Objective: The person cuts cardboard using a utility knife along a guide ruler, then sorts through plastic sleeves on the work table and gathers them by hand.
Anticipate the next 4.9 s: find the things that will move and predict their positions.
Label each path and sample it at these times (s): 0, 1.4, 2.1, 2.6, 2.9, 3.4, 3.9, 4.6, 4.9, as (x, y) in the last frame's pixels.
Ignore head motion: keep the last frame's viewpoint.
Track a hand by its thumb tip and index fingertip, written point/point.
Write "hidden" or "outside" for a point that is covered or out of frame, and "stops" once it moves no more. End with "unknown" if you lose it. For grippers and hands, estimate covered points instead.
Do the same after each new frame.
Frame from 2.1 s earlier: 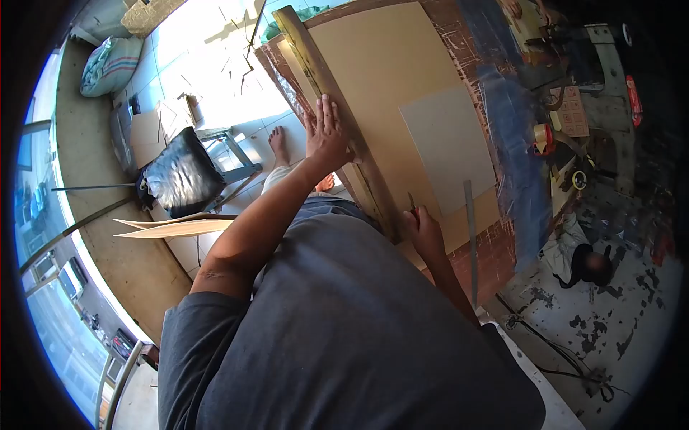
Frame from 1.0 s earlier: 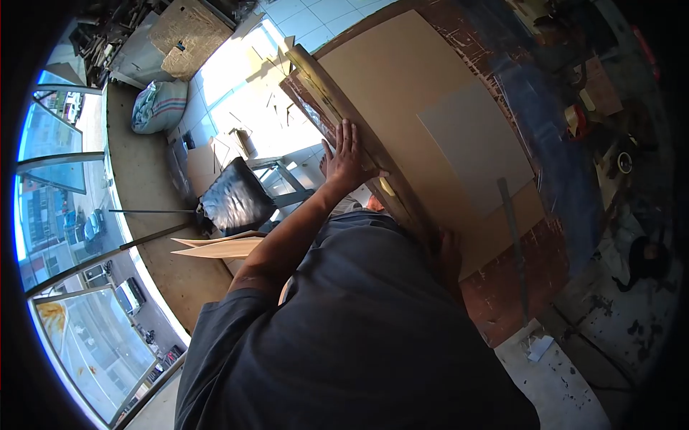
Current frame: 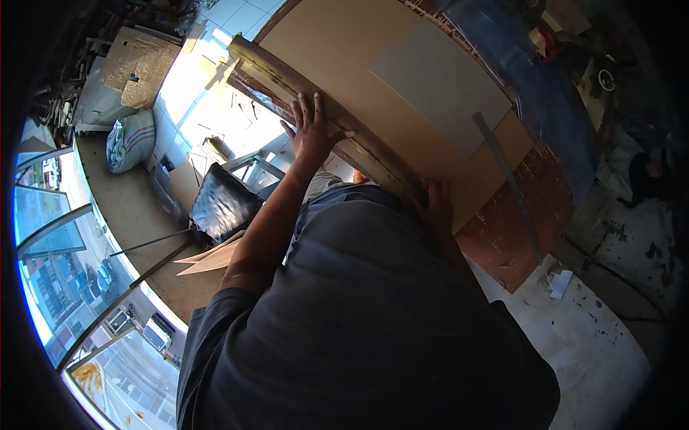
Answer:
long wooden guide ruler: (334, 121) (315, 108) (323, 114) (317, 109) stops
red utility knife: (430, 187) (429, 188) (444, 169) (421, 126) (415, 124) (387, 134) (350, 84) (371, 114) (373, 119)
left hand: (351, 135)/(316, 93) (300, 93)/(272, 72) (299, 92)/(271, 70) (371, 116)/(367, 113) (392, 135)/(381, 135) (385, 128)/(392, 134) (347, 83)/(351, 100) (367, 118)/(362, 135) (370, 119)/(359, 138)
right hand: (412, 196)/(426, 180) (412, 199)/(423, 179) (430, 169)/(436, 168) (433, 101)/(417, 132) (417, 114)/(404, 139) (407, 119)/(397, 91) (424, 102)/(412, 135) (404, 89)/(406, 124) (401, 96)/(404, 130)

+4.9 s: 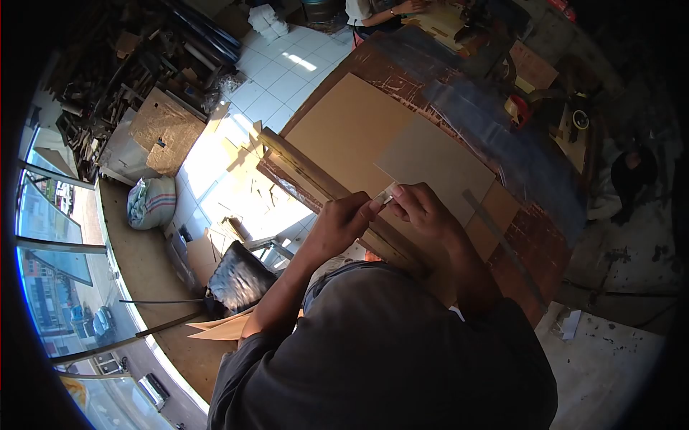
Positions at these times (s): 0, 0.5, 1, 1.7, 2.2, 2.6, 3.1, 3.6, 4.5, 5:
red utility knife: (378, 202) (377, 209) (377, 221) (349, 272) (348, 241) (364, 228) (401, 233) (418, 241) stops
left hand: (376, 202)/(369, 217) (376, 209)/(369, 218) (374, 224)/(368, 233) (343, 258)/(353, 275) (344, 236)/(355, 234) (364, 222)/(369, 232) (387, 241)/(387, 253) (319, 189)/(304, 177) (319, 177)/(289, 156) (345, 202)/(306, 170)
right hand: (396, 184)/(400, 208) (395, 192)/(399, 217) (394, 208)/(398, 233) (381, 261)/(386, 284) (509, 212)/(495, 218) (433, 216)/(419, 229) (406, 220)/(391, 220) (405, 248)/(419, 241) stops

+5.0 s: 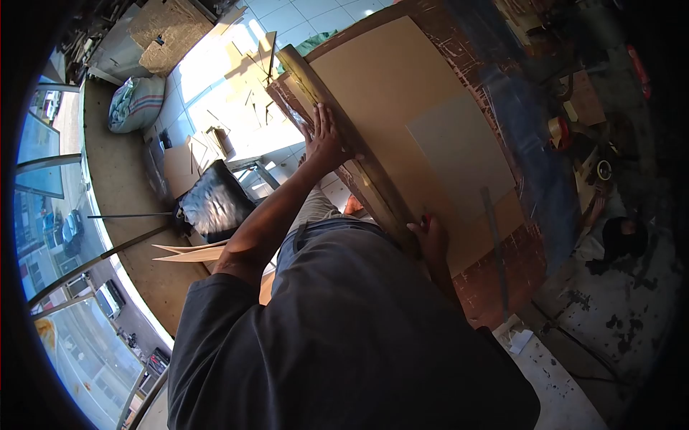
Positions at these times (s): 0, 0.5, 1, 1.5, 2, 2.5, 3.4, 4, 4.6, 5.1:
long wooden guide ruler: (353, 148) (353, 146) (341, 131) stops
red utility knife: (424, 221) (384, 120) (317, 66) (313, 66) (314, 71) (332, 94) (391, 177) (432, 245) (337, 79) (314, 69)
right hand: (408, 225)/(424, 224) (377, 125)/(386, 132) (310, 67)/(324, 74) (305, 67)/(322, 76) (306, 71)/(322, 79) (326, 96)/(340, 103) (384, 181)/(399, 184) (426, 246)/(438, 248) (330, 82)/(346, 88) (307, 71)/(322, 78)

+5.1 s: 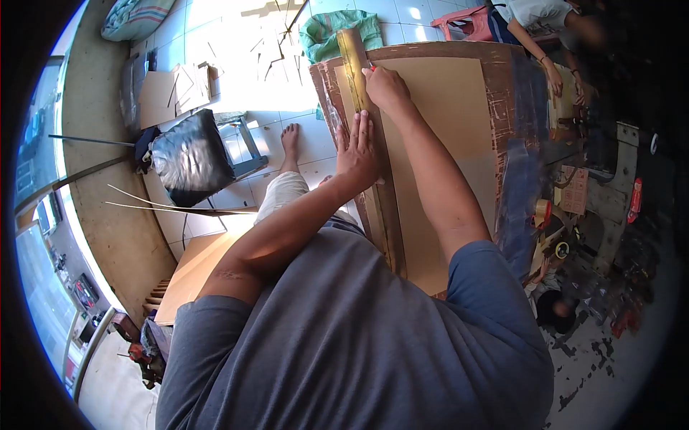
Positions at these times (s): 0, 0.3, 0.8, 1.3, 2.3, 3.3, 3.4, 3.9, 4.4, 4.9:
long wooden guide ruler: (376, 150) (377, 150) (378, 147) (372, 150) (357, 157) (419, 165) stops
red utility knife: (372, 69) (373, 74) (390, 146) (410, 246) (413, 250) (445, 256) (443, 257) (404, 247) (408, 251) (426, 247)
long brown cardboard strip: hidden hidden hidden hidden (382, 165) (380, 190) (381, 194) (384, 191) (381, 193) (393, 201)
right hand: (365, 69)/(373, 81) (367, 74)/(374, 85) (385, 147)/(394, 155) (406, 249)/(412, 254) (394, 259)/(410, 252) (441, 251)/(443, 254) (440, 251)/(441, 254) (398, 250)/(407, 248) (398, 256)/(407, 251) (418, 250)/(425, 250)

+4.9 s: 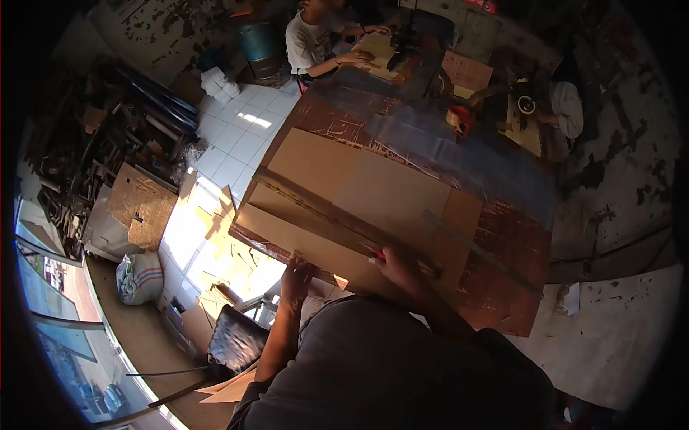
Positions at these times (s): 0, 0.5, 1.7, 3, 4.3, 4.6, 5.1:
red utility knife: (378, 254) (372, 267) (253, 203) (267, 216) (388, 241) (389, 237) (394, 236)
long brown cardboard strip: (321, 253) (315, 259) (214, 187) hidden hidden hidden hidden
left hand: (292, 258)/(301, 253) (261, 233)/(263, 224) (231, 223)/(236, 208) (211, 238)/(214, 239) (251, 205)/(247, 209) (253, 209)/(246, 203) (307, 219)/(304, 210)
right hand: (371, 261)/(384, 256) (363, 273)/(372, 269) (242, 204)/(253, 205) (263, 215)/(270, 220) (380, 251)/(393, 233) (381, 250)/(393, 234) (382, 247)/(399, 236)

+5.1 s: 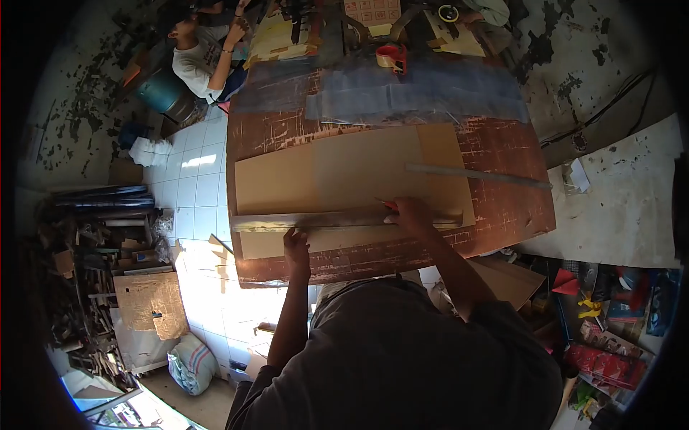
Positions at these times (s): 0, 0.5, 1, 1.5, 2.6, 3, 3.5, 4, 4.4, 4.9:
long wooden guide ruler: (347, 218) (430, 187) (447, 172) (445, 170) (411, 170) stops
red utility knife: (391, 205) (494, 204) (503, 201) (502, 201) (378, 190) stops
grey rectangular template board: (371, 163) (371, 163) (367, 170) (288, 217) (311, 197) (290, 199) (283, 203) stops
left hand: (302, 234)/(294, 227) (329, 208)/(307, 207) (323, 197)/(318, 198) (231, 254)/(236, 249) (234, 231)/(232, 227) (242, 243)/(239, 235) (241, 249)/(239, 240) (245, 260)/(234, 240) (248, 262)/(242, 243) (248, 260)/(246, 247)
right hand: (385, 221)/(395, 202) (478, 207)/(491, 207) (489, 204)/(500, 199) (488, 204)/(499, 195) (330, 204)/(339, 195) (300, 218)/(312, 204) (299, 227)/(303, 208) (303, 255)/(299, 237) stops

